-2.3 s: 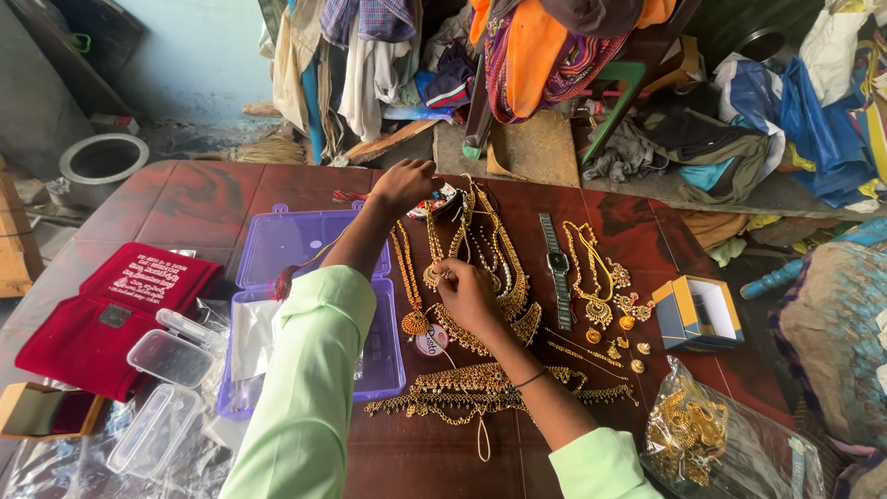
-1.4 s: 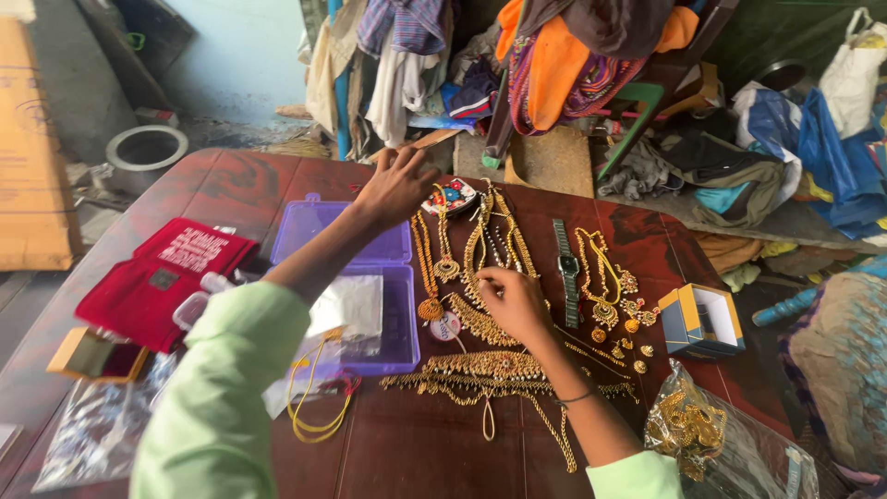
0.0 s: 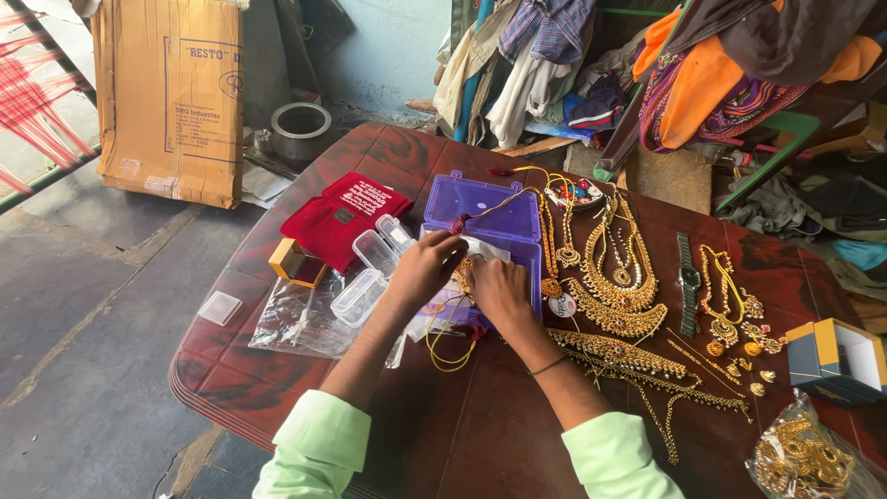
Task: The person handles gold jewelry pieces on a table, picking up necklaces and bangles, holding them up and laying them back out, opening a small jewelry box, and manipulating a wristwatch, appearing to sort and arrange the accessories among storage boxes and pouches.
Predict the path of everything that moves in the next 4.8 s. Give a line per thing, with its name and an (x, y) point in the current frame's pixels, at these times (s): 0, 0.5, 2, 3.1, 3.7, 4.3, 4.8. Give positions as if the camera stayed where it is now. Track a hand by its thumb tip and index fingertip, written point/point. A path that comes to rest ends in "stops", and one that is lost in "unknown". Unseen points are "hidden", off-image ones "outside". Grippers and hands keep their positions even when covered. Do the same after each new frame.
gold necklace with large ornate pendant: (463, 274) (471, 266) (715, 286) (712, 288) (700, 292) (722, 291) (743, 296)
left hand: (462, 256)/(463, 247) (461, 254)/(461, 246) (626, 323)/(640, 329) (628, 314)/(628, 333) (630, 326)/(635, 331) (643, 336)/(646, 343) (630, 335)/(647, 326)
right hand: (468, 269)/(477, 264) (499, 261)/(501, 254) (703, 281)/(705, 238) (676, 303)/(713, 251) (669, 308)/(699, 260) (695, 297)/(729, 251) (736, 291)/(780, 254)

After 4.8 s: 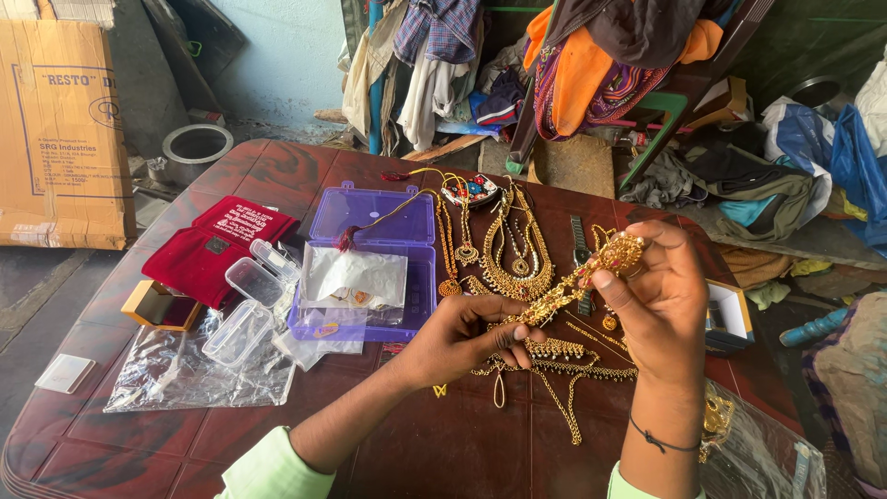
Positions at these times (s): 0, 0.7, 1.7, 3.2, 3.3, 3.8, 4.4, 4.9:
gold necklace with large ornate pendant: (575, 284) (581, 279) (573, 281) (585, 264) (585, 264) (584, 264) (579, 278) (574, 315)
left hand: (518, 330)/(537, 317) (518, 325)/(527, 307) (532, 339)/(524, 348) (497, 295)/(508, 276) (495, 293)/(505, 271) (489, 286)/(493, 290) (512, 320)/(511, 324) (513, 323)/(502, 336)
right hand: (601, 273)/(631, 233) (627, 261)/(653, 233) (613, 272)/(648, 240) (655, 253)/(680, 209) (655, 253)/(677, 208) (650, 253)/(668, 219) (647, 261)/(669, 229) (617, 303)/(642, 261)

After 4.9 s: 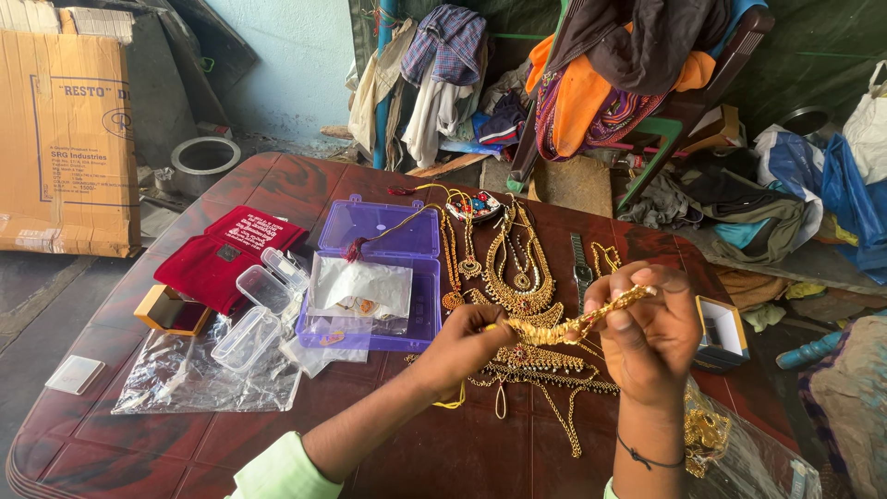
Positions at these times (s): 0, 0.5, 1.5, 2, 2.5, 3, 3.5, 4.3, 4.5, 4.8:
gold necklace with large ornate pendant: (575, 327) (594, 288) (581, 277) (584, 282) (578, 273) (551, 271) (568, 243) (561, 270) (554, 269) (554, 269)
left hand: (515, 334)/(505, 347) (508, 315)/(516, 310) (490, 293)/(507, 296) (496, 303)/(511, 300) (487, 285)/(492, 286) (471, 269)/(470, 273) (522, 193)/(525, 188) (565, 227)/(569, 222) (557, 229)/(558, 221) (553, 234)/(552, 216)
right hand: (617, 314)/(640, 275) (667, 283)/(695, 259) (647, 272)/(662, 246) (650, 271)/(664, 244) (638, 270)/(650, 244) (624, 267)/(637, 256) (608, 269)/(603, 261) (565, 301)/(563, 303) (559, 305)/(557, 310) (559, 306)/(558, 312)

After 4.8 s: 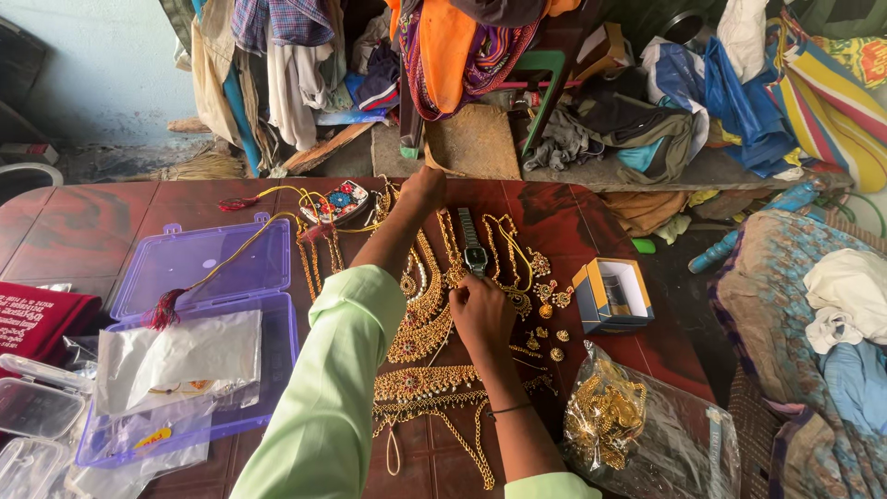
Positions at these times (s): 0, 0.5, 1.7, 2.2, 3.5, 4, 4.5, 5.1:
orange-gold beaded necklace with yellow cord: (194, 387) hidden (216, 359) (159, 391) (326, 373) (361, 308) (386, 304) (374, 301)
left hand: (445, 205)/(440, 185) (407, 207)/(413, 186) (229, 340)/(230, 340) (200, 341)/(203, 337) (180, 269)/(196, 270) (128, 266)/(149, 265) (212, 274)/(239, 279) (250, 310)/(249, 303)
right hand: (462, 287)/(462, 294) (474, 273)/(475, 279) (486, 255)/(494, 274) (488, 251)/(495, 268) (368, 330)/(352, 317) (449, 254)/(440, 240) (484, 246)/(495, 212) (469, 262)/(473, 251)

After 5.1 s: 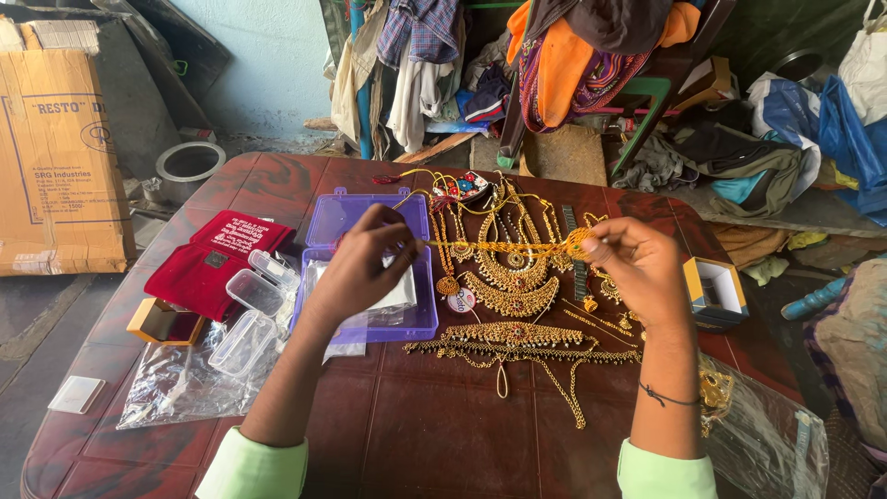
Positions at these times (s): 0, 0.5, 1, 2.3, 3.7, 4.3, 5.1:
orange-gold beaded necklace with yellow cord: (527, 247) (554, 234) (617, 208) (682, 240) (585, 233) stops
plastic pouch with white paper: (388, 291) (388, 291) (388, 291) (388, 291) (365, 276) (176, 302) (273, 357)
left hand: (418, 250)/(414, 246) (452, 159)/(464, 178) (569, 129)/(561, 126) (599, 196)/(623, 182) (366, 280)/(368, 271) (223, 358)/(236, 319) (357, 389)/(353, 362)
right hand: (587, 242)/(590, 234) (585, 255)/(579, 242) (622, 250)/(624, 249) (620, 289)/(642, 275) (431, 284)/(439, 283) (362, 337)/(369, 326) (363, 337)/(368, 331)

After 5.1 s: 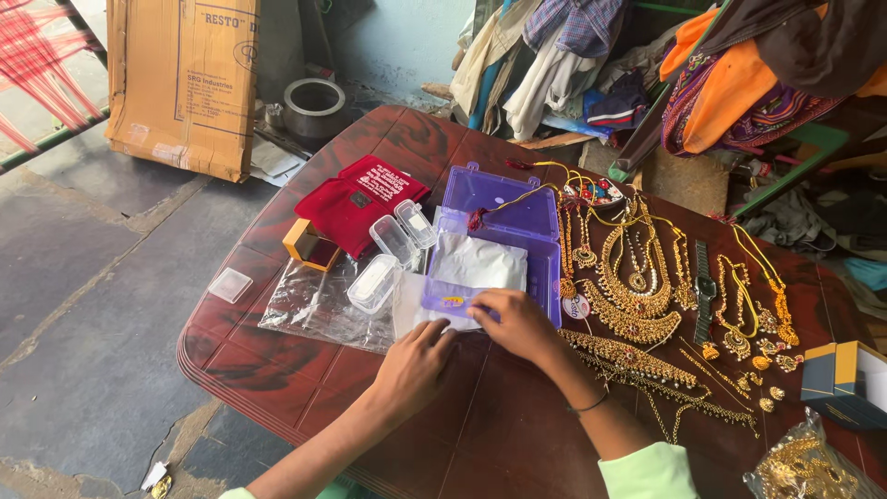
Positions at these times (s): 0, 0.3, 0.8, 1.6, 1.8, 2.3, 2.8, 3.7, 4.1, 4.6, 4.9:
gold fringed necklace with yellow cord: hidden hidden (503, 274) (497, 263) (504, 269) (597, 310) (681, 382) (604, 363) (635, 344) (629, 323) (634, 329)
plastic pouch with white paper: (423, 308) (465, 321) stops
plastic pouch with white paper: (480, 263) (490, 262) (502, 273) (502, 270) (502, 271) (506, 271) (513, 266) stops
left hand: (450, 356)/(454, 330) (462, 279)/(472, 264) (491, 254)/(495, 251) (485, 249)/(489, 247) (487, 249)/(488, 249) (484, 263)/(485, 261) (641, 420)/(646, 396) (626, 349)/(654, 333) (608, 344)/(631, 319) (613, 332)/(634, 316) (622, 335)/(634, 319)
right hand: (469, 309)/(473, 306) (499, 288)/(501, 286) (527, 275)/(528, 269) (507, 276)/(510, 271) (553, 256)/(550, 250) (735, 272)/(734, 257) (882, 311)/(877, 310) (754, 334)/(759, 293) (646, 350)/(643, 328) (672, 336)/(670, 321) (670, 342)/(675, 328)

